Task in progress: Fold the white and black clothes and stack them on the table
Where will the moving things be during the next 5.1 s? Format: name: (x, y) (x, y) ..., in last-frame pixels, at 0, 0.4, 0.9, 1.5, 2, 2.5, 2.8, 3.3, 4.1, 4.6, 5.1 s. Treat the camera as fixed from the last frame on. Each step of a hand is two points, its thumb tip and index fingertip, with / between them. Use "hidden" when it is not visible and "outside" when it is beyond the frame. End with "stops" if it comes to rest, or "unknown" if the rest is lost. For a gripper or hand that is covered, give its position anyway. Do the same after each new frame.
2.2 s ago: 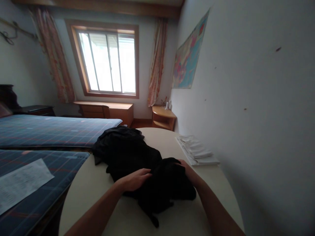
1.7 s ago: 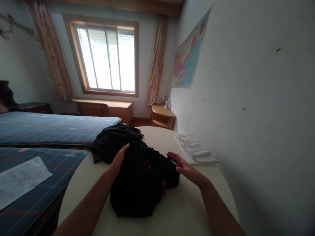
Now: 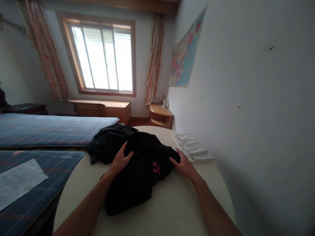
black T-shirt with pink lettering: (140, 167) (143, 182) (142, 168) (141, 171) (142, 162) (141, 156) (143, 160) (147, 157) (150, 157) stops
left hand: (133, 152)/(130, 141) (140, 172)/(144, 155) (135, 156)/(129, 142) (132, 155)/(134, 146) (142, 179)/(147, 173) (121, 147)/(121, 145) (135, 153)/(133, 146) (122, 145)/(122, 145) (128, 147)/(128, 148) (133, 152)/(134, 144) (118, 144)/(118, 140)
right hand: (171, 158)/(175, 148) (174, 163)/(171, 154) (174, 155)/(180, 142) (171, 162)/(171, 163) (167, 172)/(163, 166) (184, 151)/(183, 147) (171, 159)/(175, 144) (191, 147)/(194, 141) (190, 148)/(191, 142) (179, 155)/(184, 147) (192, 146)/(191, 148)

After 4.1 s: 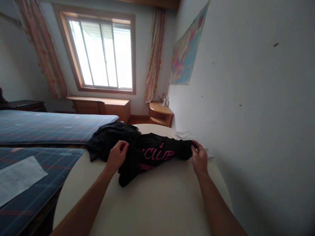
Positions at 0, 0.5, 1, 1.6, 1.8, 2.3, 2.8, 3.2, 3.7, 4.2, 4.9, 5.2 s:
black T-shirt with pink lettering: (150, 155) (152, 154) (152, 153) (153, 157) (152, 158) (156, 161) (158, 161) (157, 157) (156, 157) (159, 157) (163, 189) (163, 187)
left hand: (127, 145)/(128, 146) (133, 150)/(134, 141) (118, 141)/(118, 138) (140, 160)/(140, 152) (139, 162)/(140, 159) (128, 147)/(127, 147) (152, 191)/(155, 182) (151, 170)/(152, 169) (152, 181)/(155, 173) (125, 171)/(135, 165) (135, 175)/(140, 165) (126, 190)/(138, 188)
right hand: (190, 146)/(191, 139) (179, 153)/(184, 145) (192, 144)/(191, 146) (190, 145)/(187, 145) (179, 154)/(180, 143) (188, 144)/(192, 141) (186, 150)/(186, 144) (170, 162)/(168, 159) (172, 173)/(170, 171) (188, 168)/(185, 166) (194, 199)/(189, 191) (200, 216)/(191, 201)

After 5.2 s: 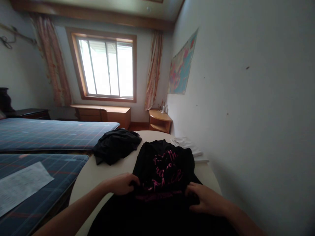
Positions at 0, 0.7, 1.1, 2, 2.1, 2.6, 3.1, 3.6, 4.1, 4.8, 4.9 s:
black T-shirt with pink lettering: (162, 187) (156, 187) (152, 189) (153, 188) (153, 187) (153, 183) (152, 173) (152, 177) (152, 178) (154, 181) (155, 179)
left hand: (130, 189)/(140, 188) (136, 166)/(140, 157) (131, 158)/(129, 160) (121, 141)/(121, 138) (124, 144)/(124, 142) (123, 137)/(125, 138) (131, 134)/(130, 125) (128, 147)/(130, 140) (120, 158)/(118, 151) (129, 151)/(130, 140) (129, 151)/(130, 140)
right hand: (194, 211)/(187, 199) (171, 193)/(163, 178) (168, 211)/(162, 205) (183, 163)/(183, 162) (178, 160)/(178, 156) (174, 146)/(175, 144) (189, 126)/(192, 125) (186, 146)/(187, 141) (164, 154)/(163, 154) (140, 191)/(139, 180) (130, 210)/(131, 193)

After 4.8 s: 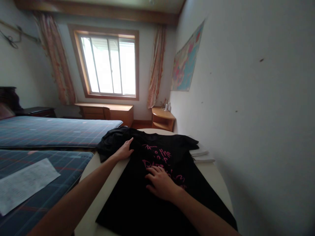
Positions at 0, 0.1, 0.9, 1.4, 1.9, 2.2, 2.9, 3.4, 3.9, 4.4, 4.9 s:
black T-shirt with pink lettering: (158, 180) (159, 178) (154, 180) (153, 180) (157, 179) (156, 179) (157, 179) (157, 177) (156, 175) stops
left hand: (132, 149)/(133, 138) (133, 149)/(133, 138) (123, 144)/(124, 138) (139, 152)/(141, 143) (147, 160)/(144, 152) (147, 160)/(145, 152) (151, 164)/(149, 154) (155, 161)/(152, 152) (157, 162)/(155, 153) (157, 163)/(156, 154) (158, 164)/(158, 155)
right hand: (144, 190)/(143, 179) (134, 209)/(135, 192) unknown

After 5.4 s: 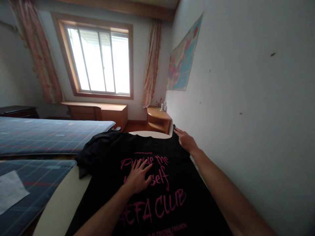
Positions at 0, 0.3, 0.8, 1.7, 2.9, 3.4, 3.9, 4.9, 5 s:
black T-shirt with pink lettering: (149, 189) (149, 189) (149, 188) (147, 186) (148, 189) (147, 188) (146, 189) (142, 191) (141, 191)
right hand: (182, 139)/(173, 130) (170, 151)/(160, 148) (168, 150)/(169, 152) (170, 144)/(169, 140) (179, 151)/(181, 148) (183, 153)/(185, 153) (176, 156)/(176, 153) (179, 186)/(176, 177) (173, 196)/(168, 179)

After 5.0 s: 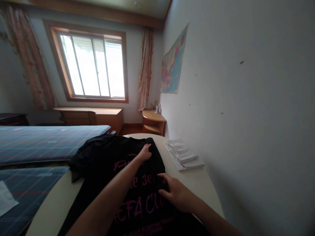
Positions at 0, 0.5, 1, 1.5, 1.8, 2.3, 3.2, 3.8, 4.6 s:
black T-shirt with pink lettering: (133, 190) (129, 191) (128, 191) (129, 190) (129, 189) (125, 185) (125, 185) (127, 187) (139, 183)
left hand: (150, 155)/(151, 144) (143, 157)/(144, 149) (143, 157)/(143, 149) (143, 158)/(143, 150) (144, 159)/(143, 152) (146, 168)/(145, 159) (143, 167)/(143, 158) (145, 167)/(144, 158) (155, 164)/(155, 157)
right hand: (161, 191)/(157, 176) (153, 195)/(147, 196) (164, 175)/(164, 174) (156, 160)/(155, 155) (151, 154)/(149, 150) (140, 148)/(139, 148) (144, 146)/(144, 144) (156, 152)/(154, 148) (158, 155)/(158, 152)

